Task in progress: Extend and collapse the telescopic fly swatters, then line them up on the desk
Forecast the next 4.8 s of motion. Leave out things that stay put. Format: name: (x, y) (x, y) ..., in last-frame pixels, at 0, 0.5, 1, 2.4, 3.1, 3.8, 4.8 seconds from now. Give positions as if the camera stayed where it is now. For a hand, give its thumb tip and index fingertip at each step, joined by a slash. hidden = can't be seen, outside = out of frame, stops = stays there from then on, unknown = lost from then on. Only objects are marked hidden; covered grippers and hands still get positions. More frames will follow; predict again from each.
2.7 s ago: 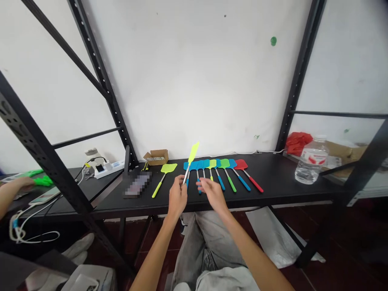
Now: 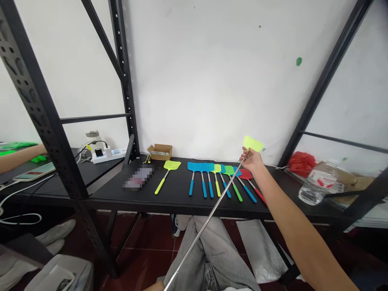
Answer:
yellow-green telescopic fly swatter: (212, 213) (215, 211) (204, 195) (205, 174) (202, 175) (207, 176) (207, 177)
right hand: (249, 147)/(247, 148) (253, 149)/(251, 148) (232, 161)/(230, 162) (257, 171)/(254, 170) (263, 175)/(256, 171) (258, 171)/(257, 173) (259, 174)/(253, 177)

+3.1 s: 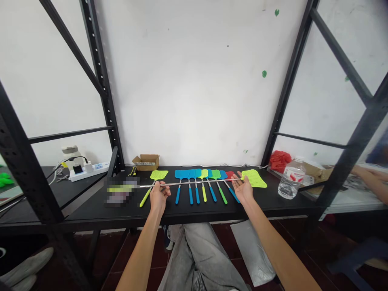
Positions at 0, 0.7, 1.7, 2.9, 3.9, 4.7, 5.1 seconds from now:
yellow-green telescopic fly swatter: (188, 183) (193, 183) (193, 185) (194, 188) (204, 182) (192, 183) (191, 183)
left hand: (160, 180)/(165, 184) (158, 182)/(163, 185) (159, 182)/(163, 185) (141, 189)/(154, 189) (171, 182)/(173, 194) stops
right hand: (245, 176)/(239, 173) (240, 173)/(239, 175) (241, 176)/(236, 180) (249, 176)/(243, 181) (247, 171)/(242, 176) (218, 173)/(212, 178) (209, 174)/(205, 179)

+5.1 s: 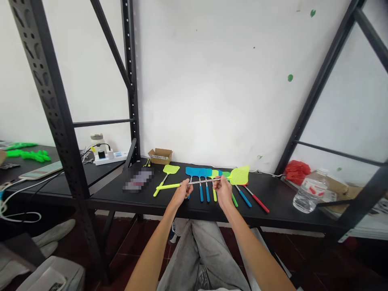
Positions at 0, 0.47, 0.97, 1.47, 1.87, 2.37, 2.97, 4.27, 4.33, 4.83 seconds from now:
yellow-green telescopic fly swatter: (204, 181) (217, 157) (195, 153) (196, 154) (192, 158) (194, 168) (198, 167) (187, 179) stops
yellow-green telescopic fly swatter: (166, 178) (166, 178) (166, 178) (166, 178) (166, 178) (166, 178) (166, 178) (165, 179) (163, 177) (209, 177)
left hand: (187, 178)/(186, 190) (193, 181)/(192, 192) (194, 184)/(192, 195) (194, 185)/(192, 195) (193, 185)/(191, 195) (192, 184)/(190, 194) (192, 182)/(190, 193) (163, 188)/(162, 182) (163, 188)/(161, 182) (200, 193)/(203, 189)
right hand: (223, 175)/(218, 179) (226, 138)/(221, 149) (190, 137)/(190, 147) (192, 143)/(191, 151) (188, 154)/(187, 163) (187, 163)/(187, 163) (200, 156)/(198, 159) (195, 254)/(188, 265) (195, 254)/(187, 266) (217, 182)/(210, 180)

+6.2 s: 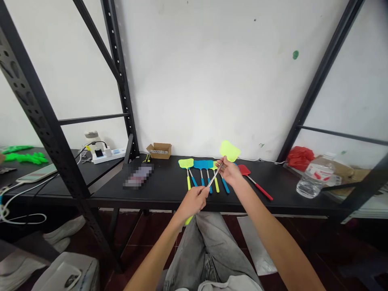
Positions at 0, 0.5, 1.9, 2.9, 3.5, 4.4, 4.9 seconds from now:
left hand: (210, 187)/(205, 198) (207, 190)/(207, 195) (208, 189)/(207, 198) (188, 191)/(186, 199) (169, 179)/(171, 176) (139, 174)/(143, 181) (155, 174)/(157, 182)
right hand: (222, 155)/(221, 160) (215, 162)/(210, 168) (210, 170)/(208, 178) (230, 158)/(229, 162) (252, 160)/(250, 160) (263, 161)/(261, 161) (255, 165)/(258, 167)

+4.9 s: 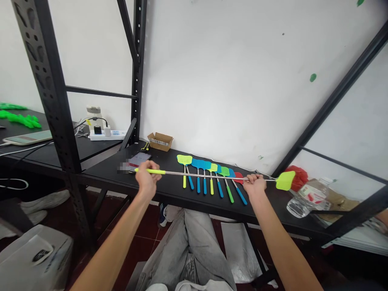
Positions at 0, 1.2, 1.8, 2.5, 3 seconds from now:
yellow-green telescopic fly swatter: (212, 176) (209, 175) (202, 172) (207, 174) (255, 182)
left hand: (155, 163)/(155, 171) (191, 175)/(193, 185) (192, 174)/(192, 185) (196, 175)/(196, 186) (196, 183)/(194, 176)
right hand: (254, 175)/(257, 177) (219, 164)/(213, 170) (209, 167)/(203, 170) (235, 163)/(231, 160) (249, 174)/(248, 177)

